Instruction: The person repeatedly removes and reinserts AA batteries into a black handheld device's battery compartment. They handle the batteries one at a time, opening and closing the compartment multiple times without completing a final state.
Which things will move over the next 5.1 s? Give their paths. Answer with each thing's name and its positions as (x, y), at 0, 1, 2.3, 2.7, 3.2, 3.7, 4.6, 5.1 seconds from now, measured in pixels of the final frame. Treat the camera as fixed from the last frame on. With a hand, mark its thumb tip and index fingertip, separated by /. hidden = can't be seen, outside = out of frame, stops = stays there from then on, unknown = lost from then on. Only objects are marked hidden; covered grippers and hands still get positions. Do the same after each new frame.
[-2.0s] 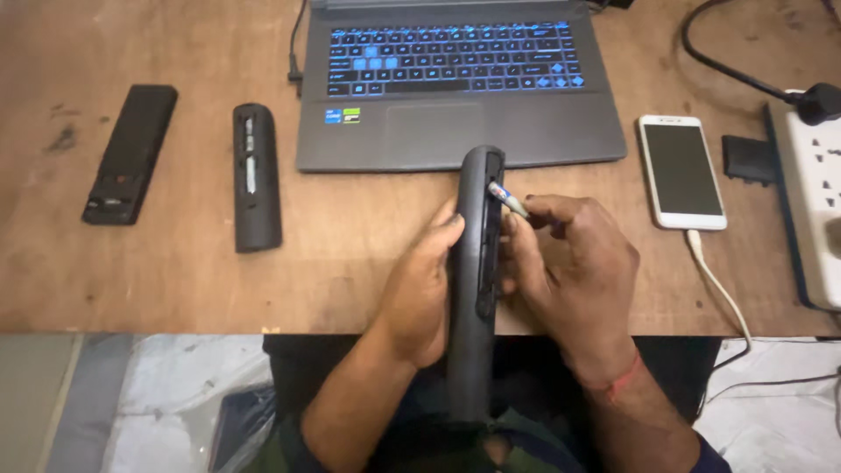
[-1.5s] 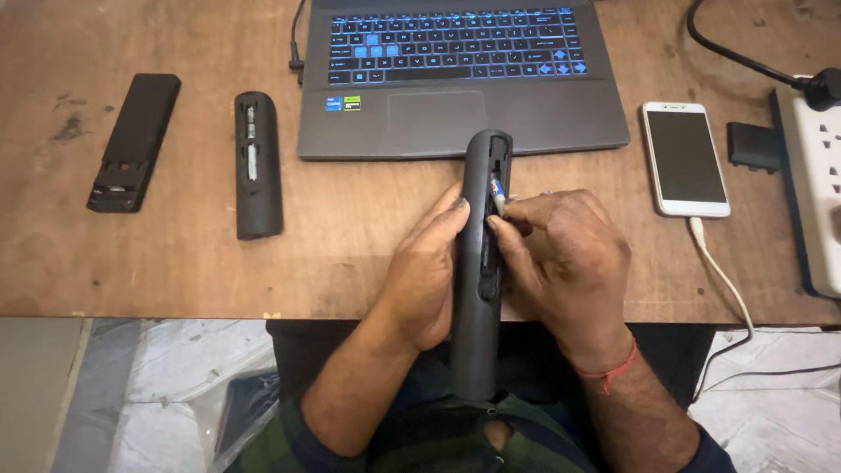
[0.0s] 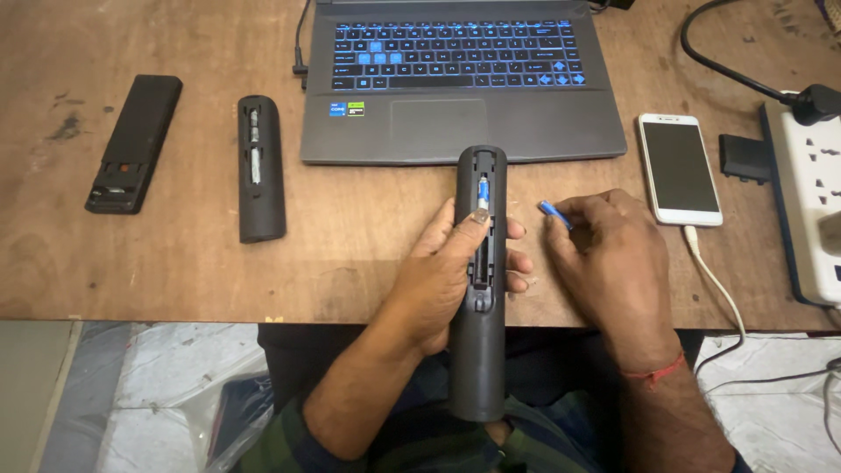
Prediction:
long black remote control: (480, 282) (488, 263) (506, 255) (501, 254) (492, 237) (499, 231) (501, 231) (486, 236)
blue and white battery: (484, 196) (489, 188) (522, 181) (518, 179) (507, 165) (525, 163) (511, 165) (503, 166)
blue battery: (556, 215) (517, 240) (515, 227) (507, 228) (500, 213) (514, 218) (522, 219) (540, 220)
left hand: (481, 212)/(499, 207) (479, 217)/(503, 196) (501, 245)/(520, 203) (511, 243)/(525, 199) (496, 234)/(501, 178) (493, 220)/(498, 163) (504, 223)/(493, 169) (480, 210)/(488, 165)
right hand: (551, 220)/(564, 212) (522, 249)/(541, 248) (520, 254)/(523, 247) (551, 228)/(548, 222) (547, 233)/(545, 225) (522, 245)/(523, 229) (526, 235)/(534, 219) (547, 229)/(558, 222)

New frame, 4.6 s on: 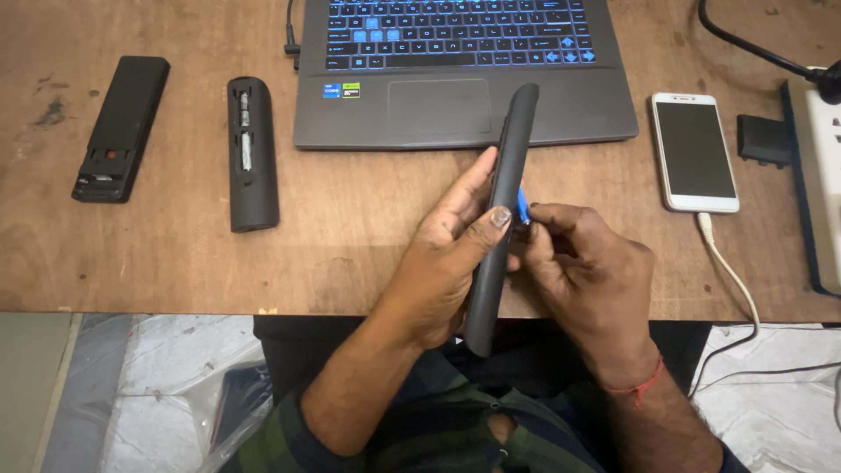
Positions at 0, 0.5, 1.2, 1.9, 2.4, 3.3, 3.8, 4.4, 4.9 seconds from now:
long black remote control: (501, 221) (485, 226) (494, 246) (487, 270) (495, 273) (491, 270) (476, 260) (477, 255) (477, 268)
blue and white battery: (511, 149) (503, 150) (515, 162) (541, 204) (543, 201) (545, 194) (565, 200) (541, 204) (555, 205)
blue battery: (523, 208) (542, 208) (577, 206) (577, 191) stops
left hand: (504, 213)/(492, 154) (478, 199)/(487, 149) (479, 202)/(498, 157) (495, 222)/(522, 190) (511, 230)/(527, 192) (500, 225)/(518, 180) (459, 215)/(501, 163) (456, 211)/(497, 154) (457, 224)/(494, 162)
right hand: (527, 224)/(536, 207) (550, 217)/(562, 210) (566, 216)/(595, 204) (538, 222)/(562, 159) (543, 224)/(570, 165) (542, 228)/(545, 212) (572, 203)/(601, 189) (546, 211)/(557, 195) (548, 219)/(562, 197)

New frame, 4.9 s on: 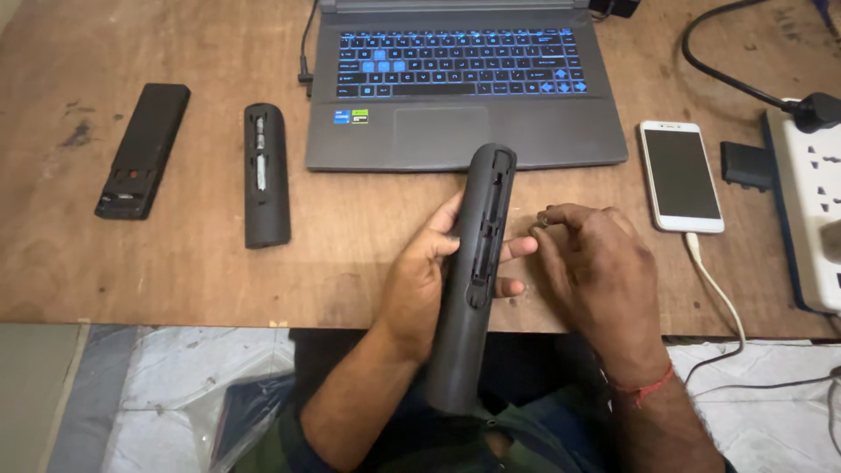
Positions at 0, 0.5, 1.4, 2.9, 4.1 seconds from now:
long black remote control: (472, 279) (470, 273) (473, 288) (480, 295) (487, 275)
blue and white battery: (543, 221) (531, 226) (542, 211) (495, 219) (482, 200)
left hand: (453, 237)/(487, 181) (456, 221)/(488, 182) (472, 228)/(492, 180) (491, 239)/(490, 190) (471, 231)/(488, 191)
right hand: (537, 233)/(549, 213) (536, 235)/(547, 217) (550, 230)/(569, 226) (532, 229)/(536, 217) (558, 229)/(570, 219)

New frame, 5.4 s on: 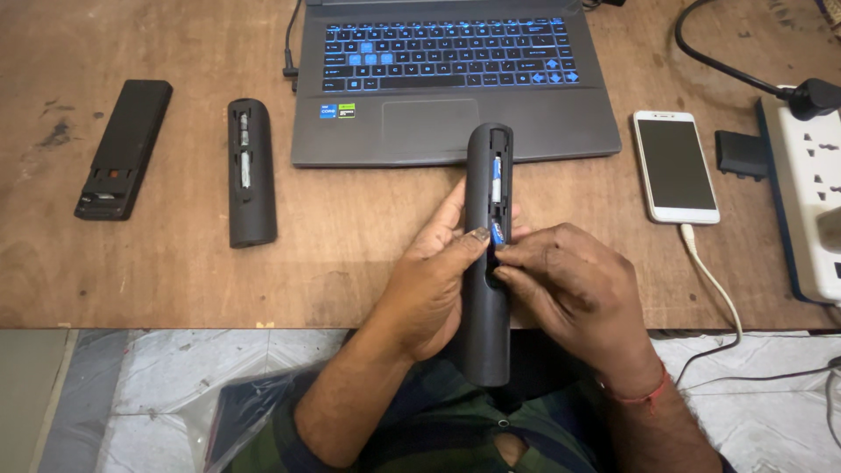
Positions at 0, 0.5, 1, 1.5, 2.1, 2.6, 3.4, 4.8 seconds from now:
long black remote control: (488, 255) (495, 252) (488, 254) (483, 247) (490, 237) (489, 249) (486, 249) (467, 262)
blue and white battery: (497, 180) (514, 179) (503, 176) (497, 170) (521, 167) (526, 184) hidden (500, 186)
blue battery: (497, 235) (508, 231) (497, 228) (490, 226) (505, 225) (506, 227) (507, 230) (561, 224)
left hand: (484, 228)/(482, 172) (496, 250)/(497, 183) (502, 246)/(495, 183) (480, 236)/(485, 168) (485, 233)/(483, 171) (481, 227)/(492, 176) (489, 230)/(488, 172) (458, 218)/(486, 187)
right hand: (498, 272)/(504, 252) (507, 260)/(516, 253) (533, 237)/(532, 226) (520, 249)/(519, 235) (511, 256)/(518, 244) (505, 253)/(509, 245) (501, 256)/(509, 238) (548, 234)/(578, 224)

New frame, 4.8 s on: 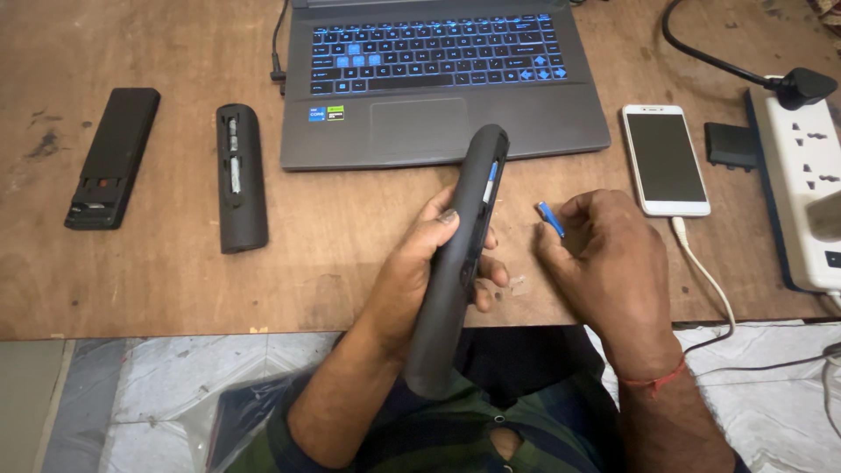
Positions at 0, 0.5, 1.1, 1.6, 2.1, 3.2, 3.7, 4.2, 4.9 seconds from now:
long black remote control: (459, 260) (473, 271) (479, 283) (478, 285) (469, 277) (466, 279) (468, 279) (484, 288) (484, 292)
blue and white battery: (490, 183) (521, 203) (526, 212) (531, 220) (525, 223) (521, 226) (534, 217) (537, 219) (514, 214)
left hand: (448, 216)/(477, 184) (477, 230)/(499, 197) (486, 247)/(500, 211) (486, 246)/(496, 207) (468, 234)/(494, 198) (461, 227)/(493, 198) (462, 229)/(496, 199) (492, 243)/(505, 190) (494, 244)/(505, 192)
right hand: (540, 230)/(570, 219) (520, 241)/(540, 167) (520, 237)/(542, 179) (533, 232)/(539, 186) (541, 234)/(541, 218) (525, 232)/(532, 214) (538, 223)/(553, 212) (540, 236)/(558, 224) (519, 266)/(516, 240)

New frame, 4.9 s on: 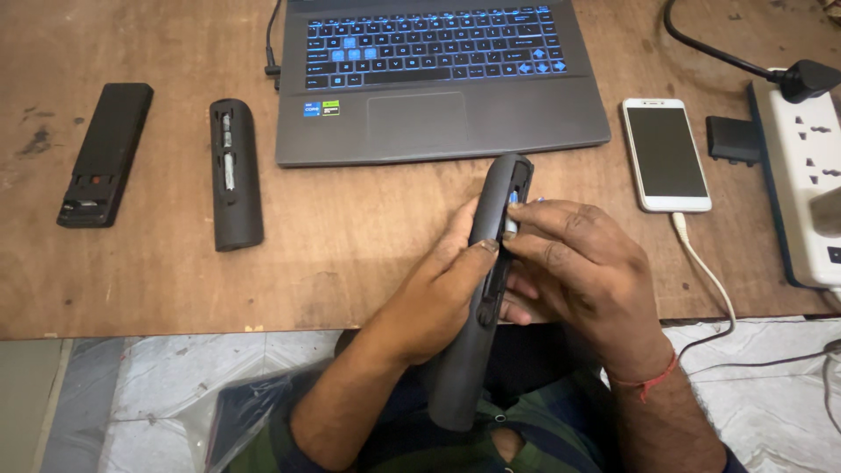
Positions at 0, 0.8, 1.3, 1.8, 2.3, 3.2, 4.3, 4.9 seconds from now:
long black remote control: (482, 290) (465, 285) (472, 277) (480, 262) (480, 260) (478, 260) (476, 249) (480, 240)
blue and white battery: (513, 212) (479, 200) (470, 195) (481, 182) (487, 182) (492, 180) (490, 174) (507, 169)
blue battery: (545, 215) (542, 219) (540, 202) (508, 226) (490, 232) (486, 229) (483, 228) (492, 225)
left hand: (492, 242)/(504, 188) (474, 225)/(487, 201) (462, 224)/(480, 187) (476, 218)/(502, 203) (475, 219)/(496, 203) (491, 251)/(502, 207) (460, 239)/(490, 190) (475, 228)/(478, 173)
right hand: (518, 264)/(515, 237) (535, 223)/(542, 208) (546, 214)/(564, 204) (520, 238)/(532, 227) (492, 263)/(502, 249) (514, 235)/(514, 219) (504, 246)/(506, 230) (495, 252)/(501, 235)

